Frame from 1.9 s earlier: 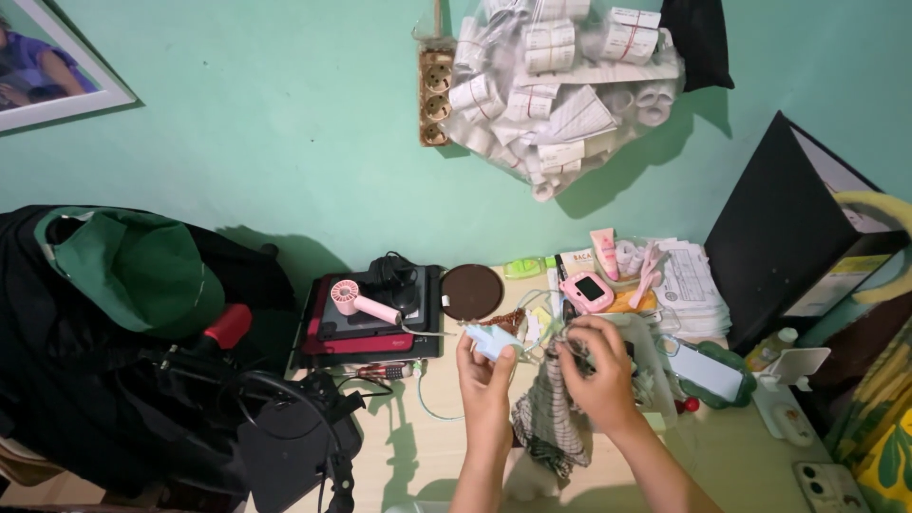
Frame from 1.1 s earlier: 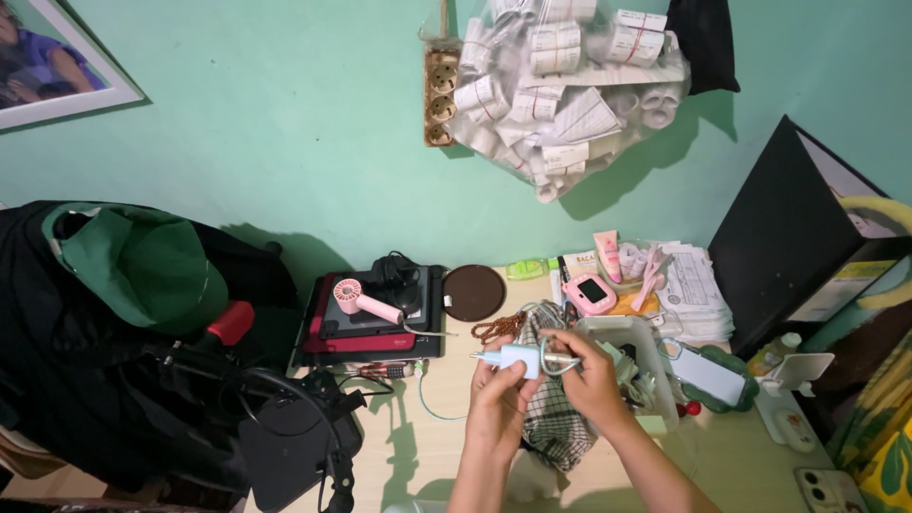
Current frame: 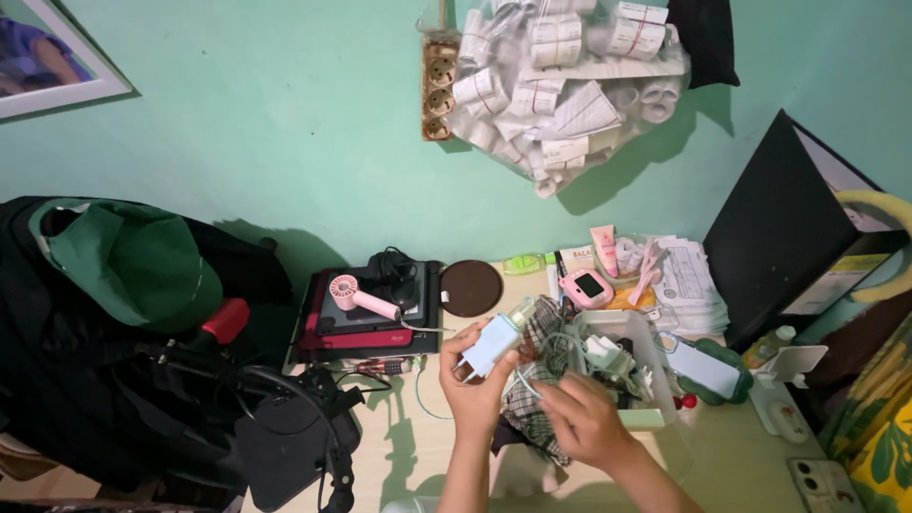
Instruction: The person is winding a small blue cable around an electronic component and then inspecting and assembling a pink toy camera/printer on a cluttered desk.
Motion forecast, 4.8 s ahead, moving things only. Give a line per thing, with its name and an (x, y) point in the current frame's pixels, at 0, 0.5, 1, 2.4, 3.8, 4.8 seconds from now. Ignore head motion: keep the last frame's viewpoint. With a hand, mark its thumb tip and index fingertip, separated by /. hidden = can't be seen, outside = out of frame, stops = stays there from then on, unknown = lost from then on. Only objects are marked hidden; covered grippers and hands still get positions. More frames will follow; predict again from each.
light blue charger with cable: (493, 345) (523, 361) (540, 383) (534, 349) (552, 346) (540, 342)
left hand: (510, 355)/(479, 342) (539, 376)/(518, 346) (551, 405)/(534, 366) (553, 360)/(522, 345) (570, 368)/(537, 335) (556, 355)/(523, 337)
right hand: (543, 398)/(531, 384) (565, 371)/(562, 358) (573, 349)/(570, 336) (576, 408)/(565, 385) (582, 356)/(577, 370) (630, 379)/(602, 371)

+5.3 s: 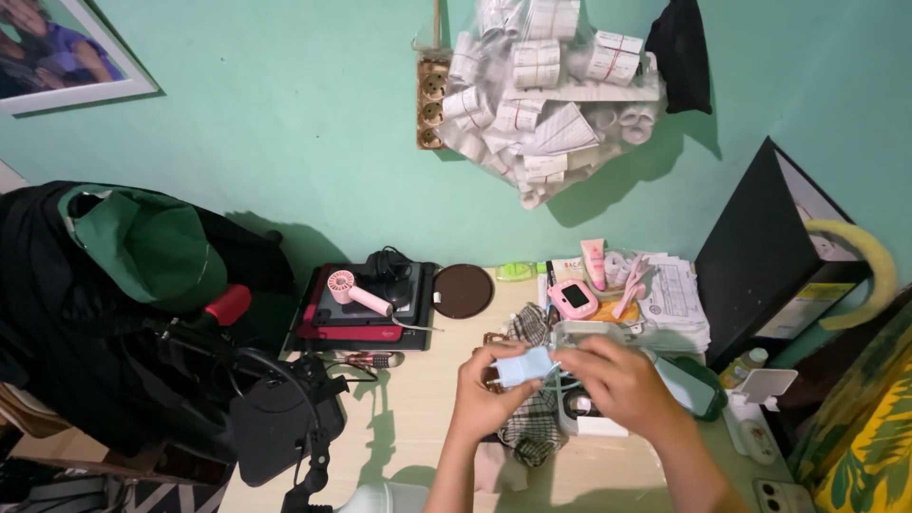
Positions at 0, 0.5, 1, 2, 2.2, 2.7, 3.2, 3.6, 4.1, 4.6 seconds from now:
light blue charger with cable: (526, 366) (539, 389) (521, 357) (484, 334) (488, 334) (515, 353) (536, 388) (535, 381) (512, 336) (497, 326)
left hand: (540, 382)/(522, 355) (546, 411)/(529, 372) (530, 380)/(500, 345) (502, 342)/(473, 331) (504, 344)/(476, 330) (528, 368)/(509, 342) (539, 409)/(529, 375) (538, 404)/(521, 366) (522, 355)/(496, 325) (504, 339)/(485, 314)
right hand: (580, 366)/(556, 354) (563, 362)/(545, 351) (549, 365)/(538, 367) (545, 399)/(525, 363) (562, 389)/(536, 363) (568, 369)/(548, 356) (566, 363)/(554, 353) (550, 373)/(542, 351) (539, 381)/(539, 388) (546, 390)/(527, 366)

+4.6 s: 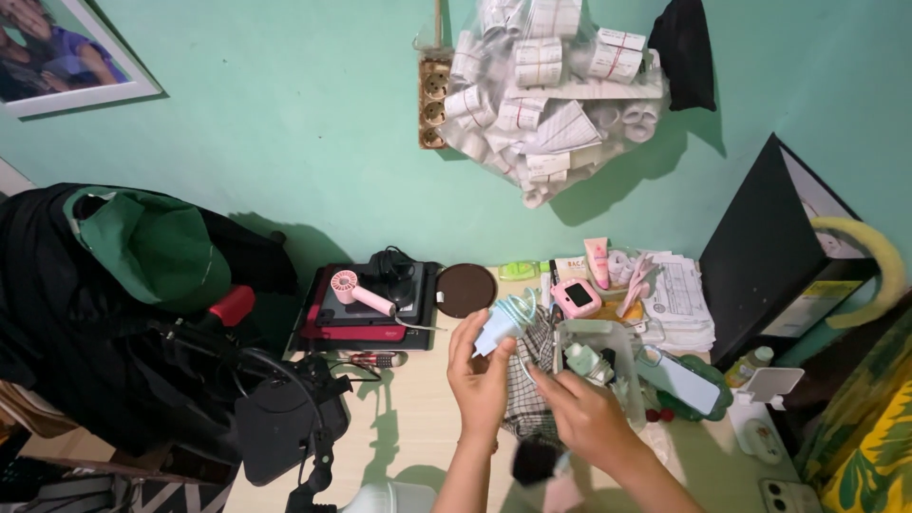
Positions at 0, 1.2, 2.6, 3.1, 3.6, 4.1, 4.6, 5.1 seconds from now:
light blue charger with cable: (500, 326) (555, 384) (500, 330) (507, 330) (545, 357) (563, 388) (557, 393) (527, 344)
left hand: (508, 340)/(488, 315) (554, 394)/(553, 366) (506, 347)/(486, 332) (516, 346)/(496, 326) (548, 375)/(537, 342) (561, 402)/(559, 361) (548, 405)/(549, 372) (513, 362)/(502, 336)
right hand: (550, 391)/(531, 367) (577, 366)/(562, 354) (544, 394)/(540, 364) (587, 388)/(560, 373) (604, 363)/(580, 355) (579, 366)/(577, 355) (574, 370)/(563, 355) (549, 382)/(539, 358)

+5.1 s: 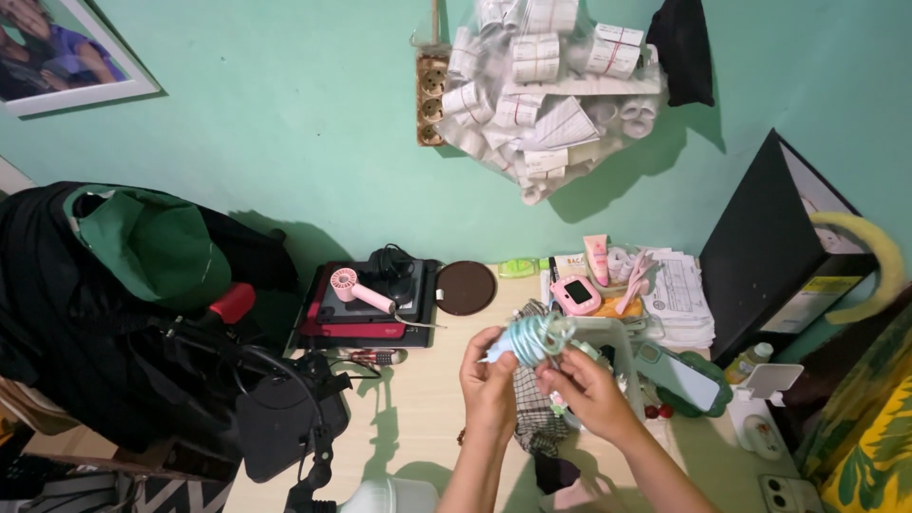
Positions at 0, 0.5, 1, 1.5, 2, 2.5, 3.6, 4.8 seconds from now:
light blue charger with cable: (524, 339) (504, 328) (514, 335) (521, 341) (526, 343) (529, 352) (526, 352) (532, 367)
left hand: (510, 356)/(499, 331) (487, 343)/(473, 332) (502, 353)/(489, 340) (514, 361)/(502, 332) (514, 362)/(513, 336) (511, 360)/(519, 335) (523, 368)/(518, 344) (531, 379)/(535, 343)
right hand: (546, 377)/(537, 353) (545, 408)/(526, 392) (570, 367)/(570, 372) (571, 350)/(576, 367) (562, 353)/(580, 376) (553, 358)/(569, 362) (562, 351)/(567, 328) (558, 356)/(551, 340)

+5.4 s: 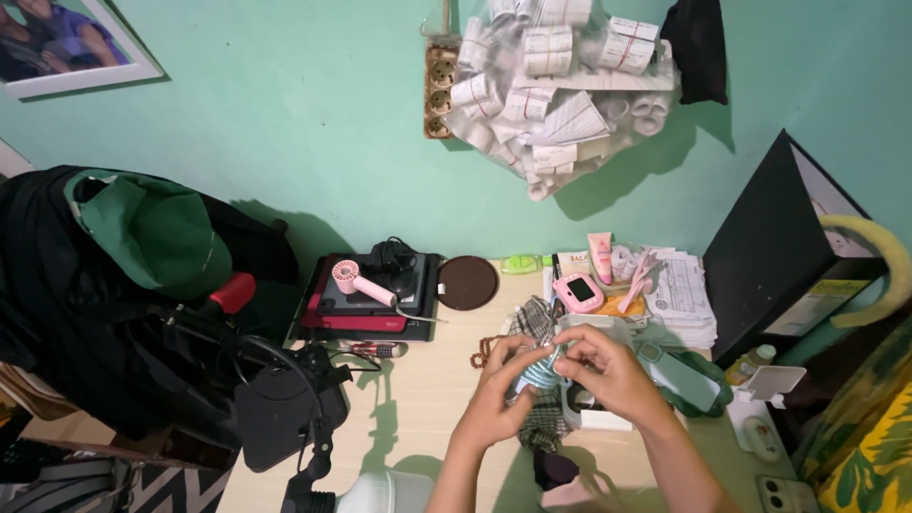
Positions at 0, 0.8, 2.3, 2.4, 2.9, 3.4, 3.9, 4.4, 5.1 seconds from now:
light blue charger with cable: (537, 370) (532, 365) (604, 351) (601, 355) (586, 350) (579, 353) (578, 352) (576, 361) (576, 361)
left hand: (533, 383)/(550, 351) (543, 378)/(527, 338) (592, 344)/(589, 333) (589, 349)/(586, 340) (589, 353)/(570, 323) (578, 367)/(562, 343) (585, 371)/(571, 347) (572, 379)/(553, 355) (562, 385)/(556, 360)
right hand: (555, 364)/(550, 347) (562, 362)/(555, 338) (611, 350)/(619, 331) (605, 355)/(614, 337) (589, 349)/(596, 337) (581, 354)/(590, 340) (585, 363)/(587, 347) (604, 362)/(602, 347) (628, 390)/(629, 366)

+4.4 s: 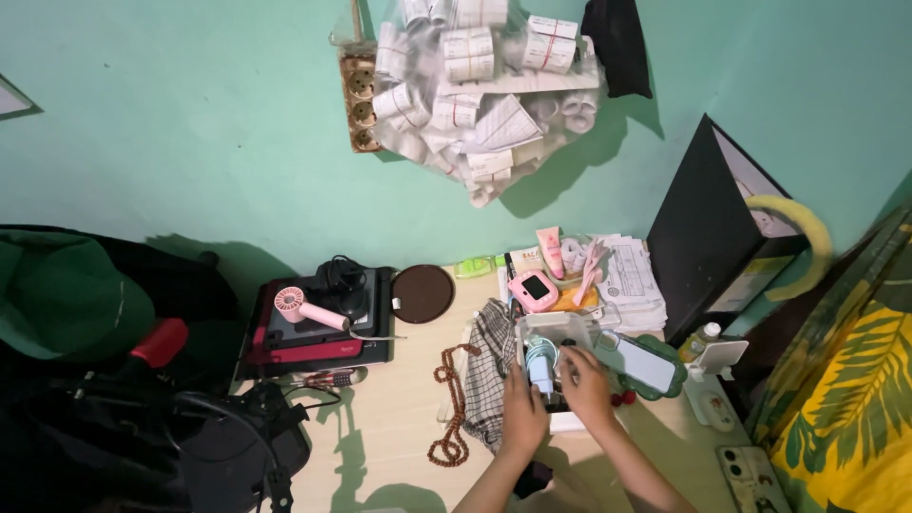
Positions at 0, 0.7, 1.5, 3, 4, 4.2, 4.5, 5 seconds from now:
light blue charger with cable: (540, 363) (540, 363) (460, 367) (428, 369) stops
clear plastic box of chargers: (557, 370) (553, 372) (479, 373) (444, 368) stops
plaid cloth: (487, 373) (487, 373) (416, 394) (393, 393) stops
short white cable: hidden hidden hidden (514, 346) (591, 303) (587, 285) (581, 275) (568, 271)
left hand: (535, 384)/(514, 361) (526, 390)/(518, 365) (453, 395)/(445, 369) (518, 360)/(512, 333) (573, 314)/(569, 294) (575, 297)/(571, 278) (586, 275)/(582, 263) (568, 273)/(564, 261)
right hand: (564, 362)/(560, 347) (591, 384)/(590, 360) (513, 381)/(512, 357) (570, 348)/(569, 335) (610, 301)/(605, 295) (605, 286)/(605, 280) (598, 265)/(608, 267) (577, 266)/(585, 263)

